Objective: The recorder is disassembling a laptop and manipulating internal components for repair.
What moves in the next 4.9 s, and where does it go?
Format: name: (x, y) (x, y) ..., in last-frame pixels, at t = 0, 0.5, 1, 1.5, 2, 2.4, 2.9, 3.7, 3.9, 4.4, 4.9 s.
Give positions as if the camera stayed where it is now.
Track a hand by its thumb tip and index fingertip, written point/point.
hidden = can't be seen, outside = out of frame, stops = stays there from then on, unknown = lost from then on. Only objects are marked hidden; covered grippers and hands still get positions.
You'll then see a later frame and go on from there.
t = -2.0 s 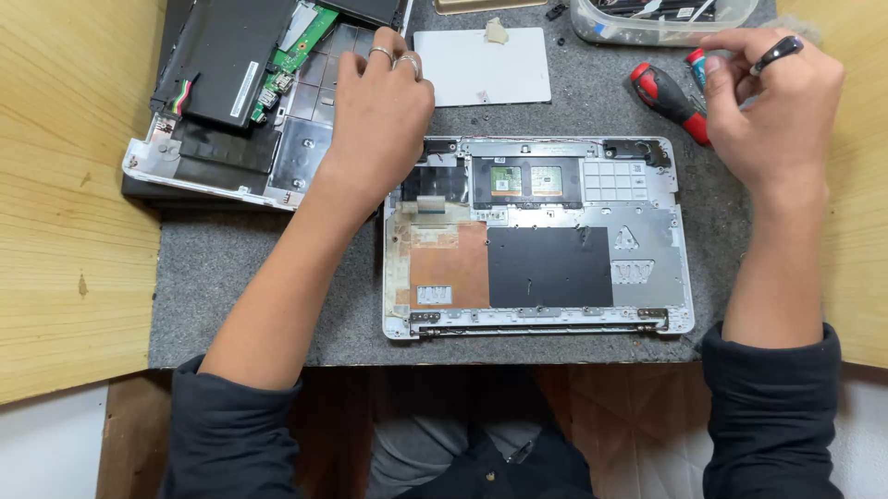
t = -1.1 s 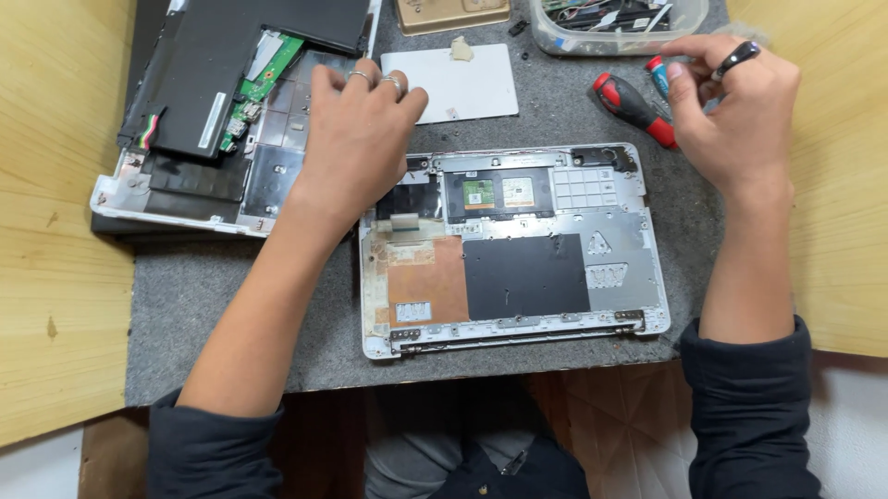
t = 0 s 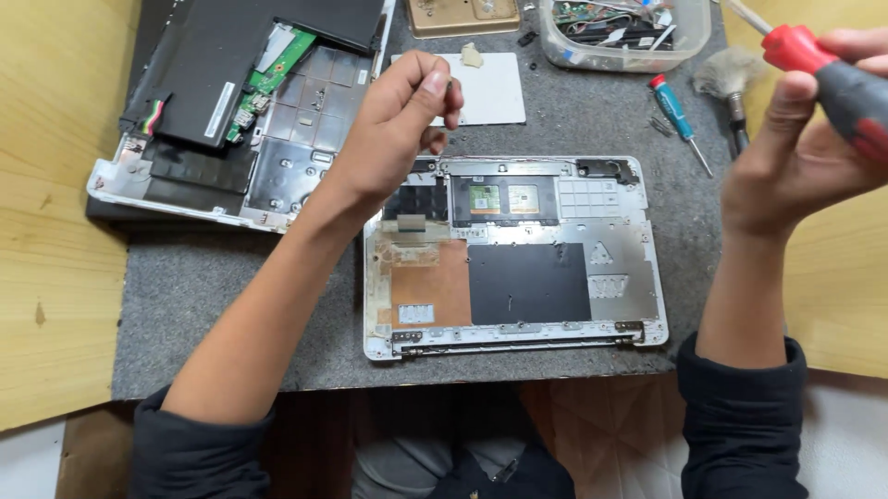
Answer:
large red and black screwdriver: (819, 69) (717, 109) (698, 109) (648, 145) (685, 97) (546, 70) (481, 63) (469, 81) (469, 82) (489, 61) (521, 37)
tiny dark screw: hidden (459, 95) (469, 96) (455, 112) (471, 107) (438, 169) hidden hidden hidden (429, 131) (429, 110)
left hand: (442, 74)/(453, 95) (444, 83)/(463, 99) (454, 88)/(479, 109) (446, 105)/(461, 128) (392, 48)/(410, 60) (412, 112)/(414, 109) (437, 145)/(449, 138) (424, 147)/(442, 141) (423, 148)/(441, 141) (433, 140)/(430, 121) (433, 114)/(428, 111)
right hand: (774, 76)/(822, 66) (723, 130)/(759, 83) (691, 116)/(735, 82) (613, 166)/(681, 116) (689, 105)/(733, 76) (540, 56)/(568, 40) (476, 34)/(506, 22) (462, 61)/(490, 63) (460, 62)/(491, 60) (486, 38)/(517, 27) (556, 11)/(581, 15)

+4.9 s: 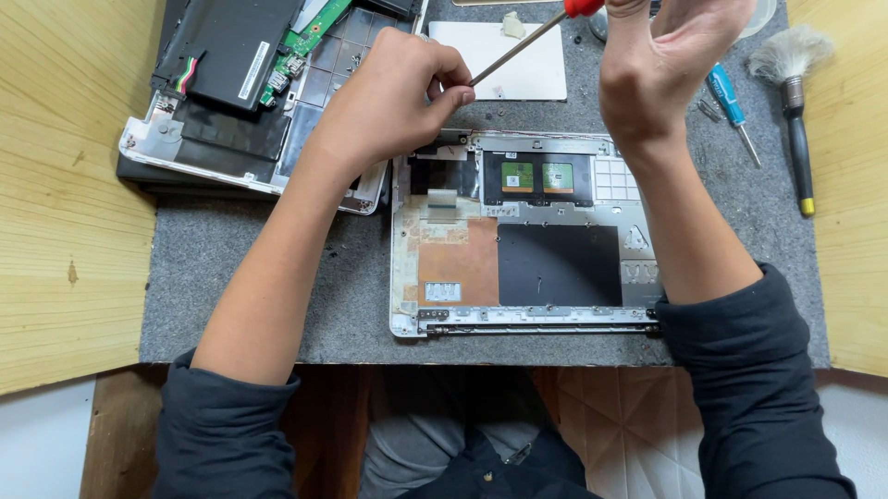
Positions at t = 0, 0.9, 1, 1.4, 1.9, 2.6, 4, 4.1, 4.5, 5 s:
large red and black screwdriver: (577, 8) (544, 18) (541, 19) (533, 14) (502, 2) (547, 36) (511, 70) (509, 71) (516, 61) (552, 39)
tiny dark screw: (469, 85) (475, 63) (475, 58) (472, 48) (459, 19) (482, 108) hidden hidden hidden hidden
left hand: (472, 90)/(466, 86) (474, 66)/(472, 60) (472, 61)/(471, 56) (469, 48)/(469, 44) (456, 24)/(458, 19) (478, 110)/(472, 96) (481, 122)/(477, 113) (480, 122)/(476, 113) (475, 118)/(471, 108) (456, 119)/(460, 111)

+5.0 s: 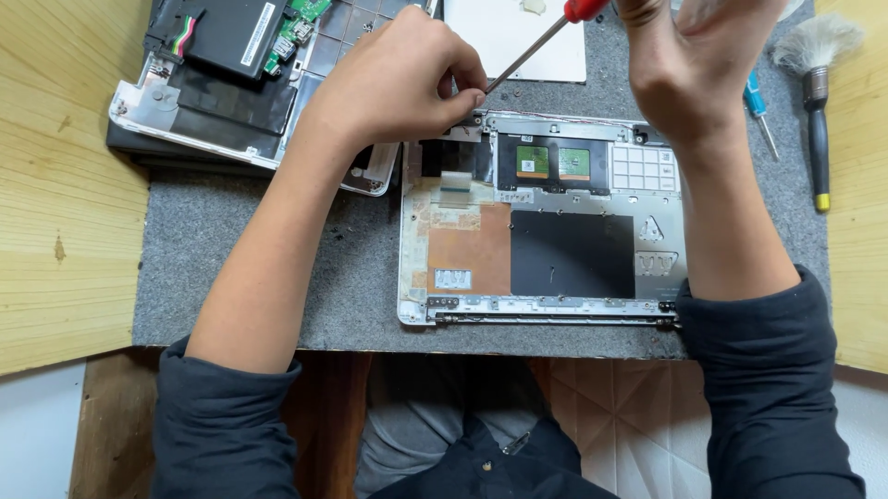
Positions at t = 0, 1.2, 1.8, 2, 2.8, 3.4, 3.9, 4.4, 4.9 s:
large red and black screwdriver: (580, 10) (575, 21) (583, 11) (586, 9) (549, 29) (547, 32) (540, 36) (538, 39) (532, 44)
right hand: outside/(644, 25) outside outside/(677, 28) outside/(637, 31) (590, 10)/(575, 35) (574, 24)/(576, 27) (568, 27)/(571, 14) (566, 25)/(568, 16) (563, 24)/(560, 20)

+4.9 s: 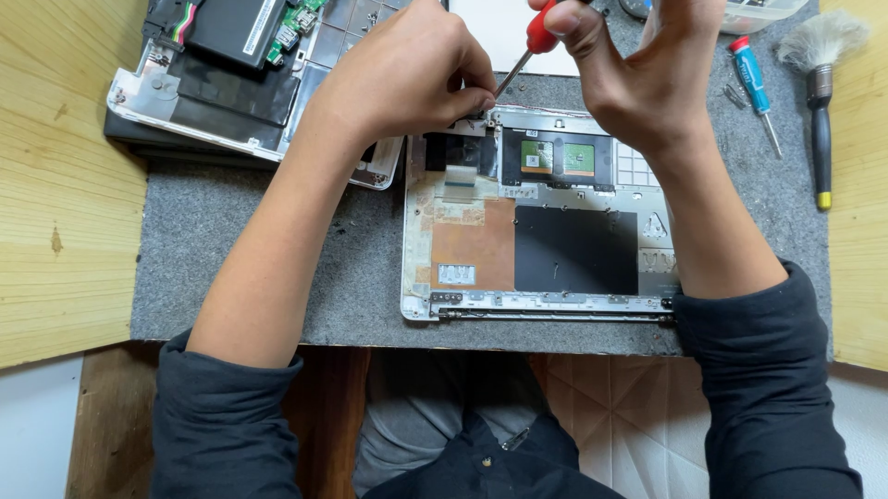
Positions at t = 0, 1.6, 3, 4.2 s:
large red and black screwdriver: (542, 32) outside outside (512, 6)
left hand: (481, 100)/(486, 90) (500, 70)/(521, 59) (492, 52)/(521, 45) (502, 81)/(514, 22)
right hand: (575, 11)/(572, 7) (525, 31)/outside (530, 15)/outside (492, 32)/(528, 1)

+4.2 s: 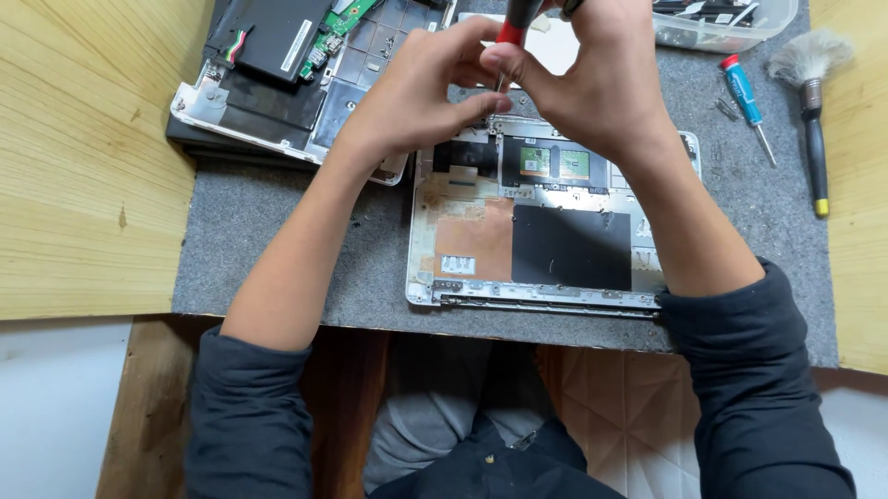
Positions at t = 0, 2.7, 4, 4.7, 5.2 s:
large red and black screwdriver: (511, 33) hidden outside outside outside
tiny dark screw: hidden hidden outside (455, 70) outside
left hand: (506, 97)/(514, 47) outside outside outside outside

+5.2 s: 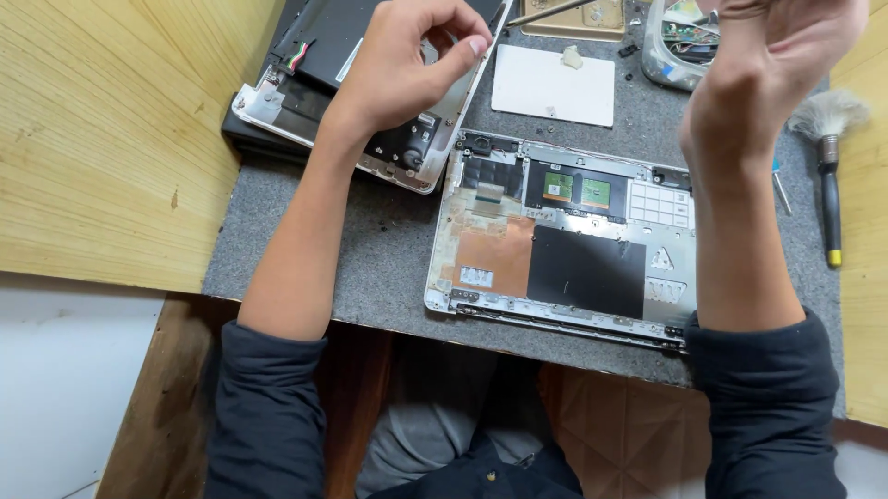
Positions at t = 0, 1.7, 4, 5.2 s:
large red and black screwdriver: (552, 10) (547, 22) (519, 12) (536, 67)
tiny dark screw: (508, 24) (497, 41) (490, 18) (455, 139)
left hand: (484, 43)/(485, 42) (482, 45)/(497, 40) (451, 12)/(463, 19) (450, 124)/(456, 71)
right hand: outside/(738, 24) (685, 4)/(705, 0) outside (548, 64)/(554, 59)

